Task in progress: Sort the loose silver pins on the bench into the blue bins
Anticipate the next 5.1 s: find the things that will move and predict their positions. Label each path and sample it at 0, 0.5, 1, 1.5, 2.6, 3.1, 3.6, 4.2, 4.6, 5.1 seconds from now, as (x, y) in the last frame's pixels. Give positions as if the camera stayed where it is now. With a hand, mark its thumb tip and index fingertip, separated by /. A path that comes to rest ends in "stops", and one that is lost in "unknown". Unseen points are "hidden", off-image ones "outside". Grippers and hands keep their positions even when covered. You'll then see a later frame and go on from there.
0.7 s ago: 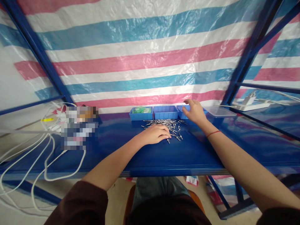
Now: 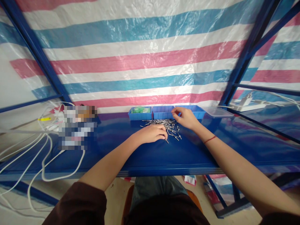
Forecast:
silver pin: (167, 141) (162, 120) (161, 119) (162, 116) hidden hidden hidden hidden hidden hidden
silver pin: hidden hidden hidden hidden (165, 137) (162, 120) (161, 118) (162, 119) (162, 117) (175, 107)
left hand: (166, 137)/(167, 140) (160, 121)/(161, 121) (160, 118)/(160, 118) (159, 117)/(159, 116) (165, 135)/(166, 136) (160, 121)/(161, 120) (160, 118)/(159, 116) (162, 121)/(162, 123) (162, 119)/(162, 118) (164, 126)/(164, 120)
right hand: (174, 114)/(171, 114) (164, 122)/(163, 124) (162, 123)/(162, 123) (163, 118)/(164, 117) (176, 112)/(175, 110) (161, 123)/(162, 124) (163, 119)/(163, 120) (163, 119)/(162, 118) (164, 118)/(161, 117) (176, 108)/(176, 112)

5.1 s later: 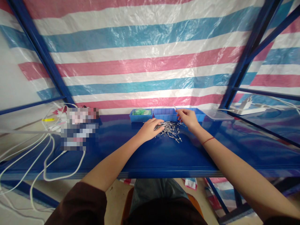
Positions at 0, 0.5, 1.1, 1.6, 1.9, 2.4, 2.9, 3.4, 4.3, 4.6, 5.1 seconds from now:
silver pin: (176, 109) (180, 114) hidden hidden hidden hidden hidden hidden hidden hidden hidden
silver pin: hidden hidden hidden (162, 125) (162, 123) (163, 122) (162, 119) (163, 119) hidden hidden hidden
left hand: (164, 128)/(165, 122) (162, 133)/(164, 132) (164, 133)/(163, 133) (160, 126)/(161, 127) (160, 124)/(161, 125) (164, 126)/(163, 124) (163, 123)/(162, 122) (160, 121)/(160, 120) (164, 133)/(166, 131) (164, 134)/(163, 133) (161, 129)/(161, 131)
right hand: (176, 110)/(176, 114) (182, 111)/(181, 115) (168, 118)/(171, 125) (166, 127)/(163, 127) (164, 125)/(163, 126) (163, 122)/(164, 124) (163, 121)/(161, 120) (164, 120)/(162, 119) (182, 107)/(181, 113) (166, 121)/(169, 123) (167, 121)/(168, 123)

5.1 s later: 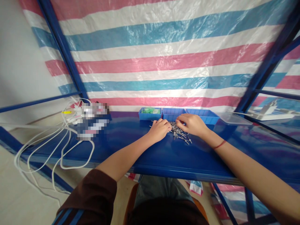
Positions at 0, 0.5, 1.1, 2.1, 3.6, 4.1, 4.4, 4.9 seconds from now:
silver pin: hidden hidden hidden (171, 121) (204, 110) hidden hidden hidden
left hand: (171, 129)/(170, 130) (171, 131)/(169, 132) (169, 127)/(169, 128) (172, 123)/(172, 123) (173, 133)/(174, 129) (170, 131)/(170, 129) (170, 131)/(169, 131) (170, 125)/(171, 127)
right hand: (178, 121)/(178, 123) (178, 121)/(178, 125) (178, 123)/(176, 125) (172, 121)/(172, 121) (201, 110)/(203, 112) (177, 124)/(179, 128) (177, 125)/(179, 129) (174, 128)/(171, 128)

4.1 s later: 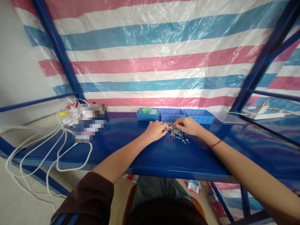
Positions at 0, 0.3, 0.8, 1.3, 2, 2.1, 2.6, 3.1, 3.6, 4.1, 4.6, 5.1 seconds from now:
silver pin: hidden hidden (169, 124) (168, 120) (169, 120) (170, 119) (169, 119) (169, 120) (173, 117) hidden hidden hidden
left hand: (167, 131)/(167, 129) (167, 131)/(166, 132) (168, 125)/(169, 127) (169, 122)/(168, 124) (169, 121)/(168, 121) (168, 121)/(168, 121) (168, 119)/(167, 118) (168, 118)/(168, 119) (168, 119)/(168, 118) (170, 129)/(171, 127) (173, 136)/(174, 136) (170, 135)/(173, 137)
right hand: (174, 124)/(176, 128) (174, 125)/(176, 129) (171, 128)/(169, 128) (170, 121)/(167, 121) (170, 120)/(171, 120) (171, 119)/(172, 119) (169, 121)/(170, 124) (169, 122)/(168, 126) (172, 118)/(172, 118) (196, 110)/(195, 109) (178, 123)/(176, 124) (179, 126)/(176, 128)

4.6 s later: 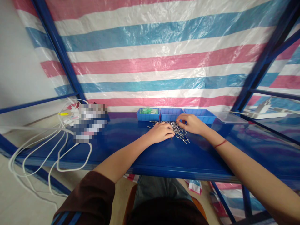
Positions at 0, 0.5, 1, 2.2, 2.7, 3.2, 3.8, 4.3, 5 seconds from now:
silver pin: hidden (172, 138) (172, 125) (171, 117) (177, 116) hidden hidden hidden hidden
left hand: (174, 136)/(174, 136) (171, 135)/(174, 137) (171, 127)/(173, 128) (170, 119)/(171, 118) (168, 119)/(170, 116) (171, 132)/(172, 130) (170, 131)/(169, 133) (170, 123)/(169, 120) (168, 120)/(168, 118)
right hand: (179, 122)/(177, 124) (179, 126)/(177, 128) (175, 126)/(172, 127) (172, 119)/(172, 119) (175, 117)/(175, 117) (194, 114)/(193, 112) (177, 123)/(175, 125) (171, 125)/(170, 126) (173, 118)/(173, 117)

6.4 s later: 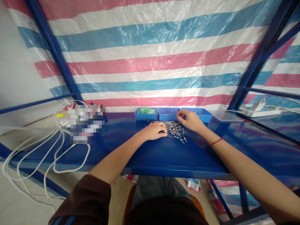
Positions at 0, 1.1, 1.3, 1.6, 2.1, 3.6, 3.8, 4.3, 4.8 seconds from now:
left hand: (167, 135)/(167, 136) (166, 123)/(167, 124) (167, 123)/(168, 125) (168, 124)/(168, 124) (165, 120)/(164, 120) (167, 123)/(168, 125) (167, 123)/(169, 124) (168, 123)/(169, 125) (167, 122)/(166, 122)
right hand: (178, 117)/(177, 117) (168, 122)/(168, 123) (168, 121)/(168, 122) (168, 121)/(167, 120) (169, 120)/(168, 122) (169, 125)/(168, 126) (168, 123)/(166, 123) (168, 121)/(169, 122) (169, 121)/(169, 121)

